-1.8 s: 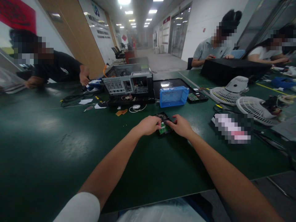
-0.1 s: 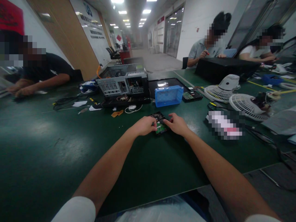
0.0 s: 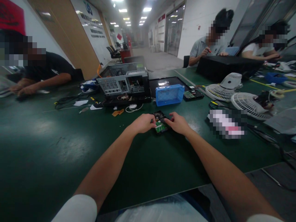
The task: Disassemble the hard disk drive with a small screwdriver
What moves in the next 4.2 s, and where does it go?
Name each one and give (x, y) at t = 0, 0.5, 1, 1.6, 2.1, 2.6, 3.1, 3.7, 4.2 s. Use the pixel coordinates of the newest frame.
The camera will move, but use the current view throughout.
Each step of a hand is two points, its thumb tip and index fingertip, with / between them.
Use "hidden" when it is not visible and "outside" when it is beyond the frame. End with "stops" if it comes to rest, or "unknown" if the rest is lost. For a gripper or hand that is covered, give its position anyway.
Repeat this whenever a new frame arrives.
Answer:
small screwdriver with dark green handle: hidden hidden (138, 108) (149, 109) stops
left hand: (156, 126)/(154, 125) (151, 127)/(150, 128) (143, 108)/(143, 101) (153, 112)/(153, 104) (153, 112)/(153, 104) (153, 112)/(153, 104) (153, 112)/(153, 104) (156, 110)/(156, 104) (159, 110)/(158, 109)

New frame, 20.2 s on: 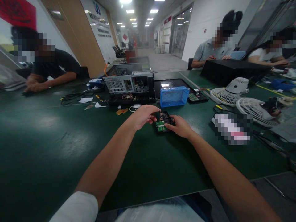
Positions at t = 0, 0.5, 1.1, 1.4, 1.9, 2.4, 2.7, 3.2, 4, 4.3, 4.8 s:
small screwdriver with dark green handle: (158, 116) (158, 115) (157, 115) (156, 112) (155, 112) (154, 112) (157, 112) (156, 111) (153, 110) (153, 109) (152, 107)
left hand: (161, 110)/(161, 112) (160, 109)/(163, 112) (161, 104)/(162, 112) (163, 114)/(164, 113) (160, 115)/(160, 111) (158, 116)/(161, 107) (160, 117)/(164, 111) (160, 116)/(163, 110) (156, 112)/(160, 108) (160, 109)/(160, 106) (159, 109)/(157, 105)
right hand: (166, 125)/(169, 117) (166, 124)/(169, 117) (166, 124)/(169, 117) (166, 124)/(169, 117) (166, 124)/(169, 117) (166, 125)/(170, 116) (166, 125)/(170, 115) (166, 124)/(170, 115) (165, 123)/(172, 114) (165, 123)/(172, 112) (165, 123)/(170, 107)

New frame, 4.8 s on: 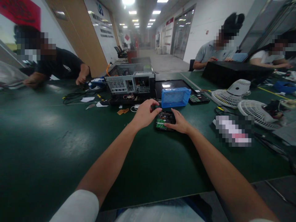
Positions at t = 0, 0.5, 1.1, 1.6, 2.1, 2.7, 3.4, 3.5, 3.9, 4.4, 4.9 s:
left hand: (160, 109)/(159, 106) (160, 109)/(159, 108) (157, 110)/(161, 105) (163, 109)/(165, 106) (159, 109)/(163, 103) (161, 109)/(162, 106) (160, 107)/(162, 103) (160, 107)/(161, 104) (157, 107)/(161, 102) (158, 109)/(161, 105) (160, 110)/(161, 104)
right hand: (166, 124)/(171, 108) (166, 125)/(169, 109) (167, 126)/(174, 111) (166, 121)/(173, 110) (166, 121)/(176, 112) (167, 121)/(178, 111) (166, 122)/(172, 111) (166, 122)/(173, 111) (166, 122)/(179, 112) (166, 122)/(178, 114) (166, 122)/(177, 114)

